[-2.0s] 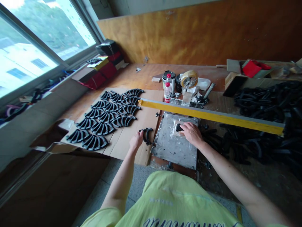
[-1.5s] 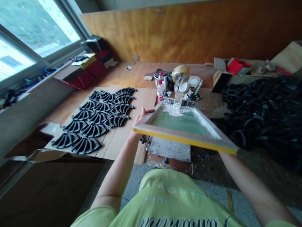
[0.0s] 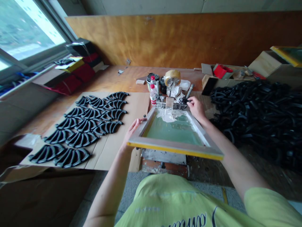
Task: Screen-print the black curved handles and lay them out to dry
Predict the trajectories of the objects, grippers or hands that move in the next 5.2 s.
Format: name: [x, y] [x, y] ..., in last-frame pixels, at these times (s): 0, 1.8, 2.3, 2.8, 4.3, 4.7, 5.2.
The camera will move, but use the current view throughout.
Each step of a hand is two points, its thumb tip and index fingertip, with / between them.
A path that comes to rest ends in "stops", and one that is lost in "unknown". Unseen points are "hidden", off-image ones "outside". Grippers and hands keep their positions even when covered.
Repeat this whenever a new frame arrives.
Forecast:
yellow-edged screen printing frame: [172, 131] [176, 111] stops
red-capped clear bottle: [153, 95] [153, 95] [153, 95] [153, 95] [153, 93] [152, 111] [151, 144]
white wiping tissue: hidden [186, 98] [186, 99] [203, 102] hidden [185, 147] [181, 145]
right hand: [187, 105]/[186, 102] [181, 104]/[180, 103] [178, 101]/[177, 101] [208, 103]/[208, 103] [189, 142]/[197, 133] [191, 139]/[189, 136] [186, 142]/[182, 139]

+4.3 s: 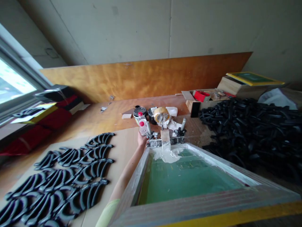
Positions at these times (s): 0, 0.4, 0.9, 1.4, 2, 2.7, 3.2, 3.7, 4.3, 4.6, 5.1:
red-capped clear bottle: [143, 130] [147, 158] [157, 225] [180, 226] outside [135, 211] [141, 156] [143, 130] stops
white wiping tissue: hidden [205, 208] [200, 207] [203, 216] [203, 208] [197, 211] [206, 225] [185, 189] [167, 200] [180, 202] [226, 181]
black curved handle: hidden [171, 222] [171, 222] [171, 222] [171, 222] [171, 222] [171, 222] [171, 222] [168, 221] [169, 215] hidden
right hand: [206, 193]/[208, 173] [207, 190]/[202, 181] [205, 201]/[195, 192] [206, 206]/[196, 198] [206, 201]/[198, 193] [200, 201]/[194, 195] [203, 207]/[200, 201] [188, 197]/[182, 189] [173, 206]/[163, 199] [186, 207]/[175, 200] [230, 179]/[225, 169]

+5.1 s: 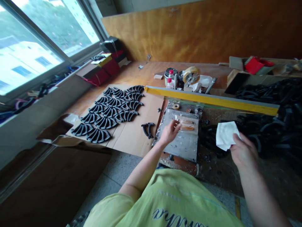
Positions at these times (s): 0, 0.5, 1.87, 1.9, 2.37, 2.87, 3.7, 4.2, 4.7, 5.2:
yellow-edged screen printing frame: [208, 100] [208, 100] [208, 100] [208, 100] [208, 100] [208, 100] [208, 100] [208, 100] [189, 119] [180, 133]
small wooden squeegee: [188, 93] [188, 93] [188, 93] [188, 93] [188, 93] [188, 93] [188, 93] [188, 93] [188, 93] [186, 109]
white wiping tissue: [226, 135] [188, 132] [174, 139] [173, 138] [179, 132] [225, 112] [212, 96] hidden hidden hidden
black curved handle: [145, 130] [139, 126] [157, 141] [157, 140] [173, 142] [193, 142] [232, 121] [185, 123] hidden hidden
left hand: [179, 125]/[178, 124] [142, 129]/[141, 131] [157, 145]/[156, 144] [157, 145]/[156, 144] [171, 145]/[171, 143] [192, 143]/[191, 145] [199, 135]/[197, 136] [164, 129]/[163, 129] [153, 106]/[160, 109] [161, 130]/[161, 127]
right hand: [232, 134]/[232, 131] [190, 130]/[189, 128] [176, 135]/[172, 133] [176, 133]/[173, 131] [180, 132]/[179, 130] [223, 106]/[221, 106] [226, 125]/[227, 123] [189, 125]/[184, 123] [212, 114]/[208, 113] [187, 111]/[187, 110]

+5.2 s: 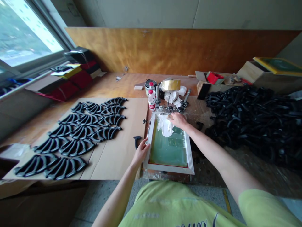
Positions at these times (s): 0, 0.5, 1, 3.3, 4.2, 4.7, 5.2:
yellow-edged screen printing frame: [169, 143] [169, 142] [170, 142] [172, 139] [169, 142] [169, 142] [180, 114]
small wooden squeegee: [170, 118] [171, 132] [168, 125] [171, 109] [169, 129] [171, 114] [176, 105]
left hand: [150, 144]/[148, 139] [150, 144]/[149, 140] [150, 143]/[148, 139] [145, 131]/[149, 130] [149, 142]/[148, 138] [148, 139]/[147, 134] [148, 116]/[153, 117]
right hand: [171, 120]/[171, 119] [174, 134]/[171, 136] [170, 128]/[167, 125] unknown

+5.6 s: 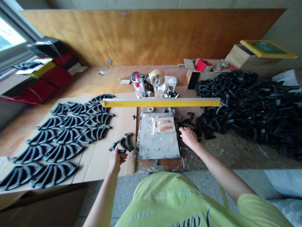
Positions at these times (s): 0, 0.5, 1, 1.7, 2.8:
yellow-edged screen printing frame: [161, 102] [161, 102] [161, 130] [161, 135] [168, 102]
small wooden squeegee: [159, 95] [159, 95] [159, 95] [157, 127] [158, 95]
black curved handle: [183, 131] [164, 124] hidden hidden [161, 125]
right hand: [179, 137]/[176, 134] [168, 126]/[165, 125] unknown

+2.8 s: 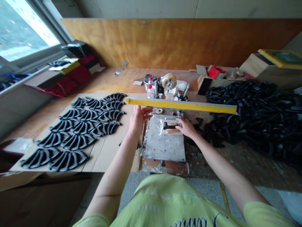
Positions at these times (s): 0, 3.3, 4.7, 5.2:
black curved handle: [170, 127] [121, 149] stops
left hand: [140, 105]/[147, 105] [155, 128]/[153, 131] [164, 130]/[163, 130] [163, 132]/[163, 131]
right hand: [177, 128]/[175, 122] [197, 107]/[198, 107] [165, 122]/[165, 123] unknown

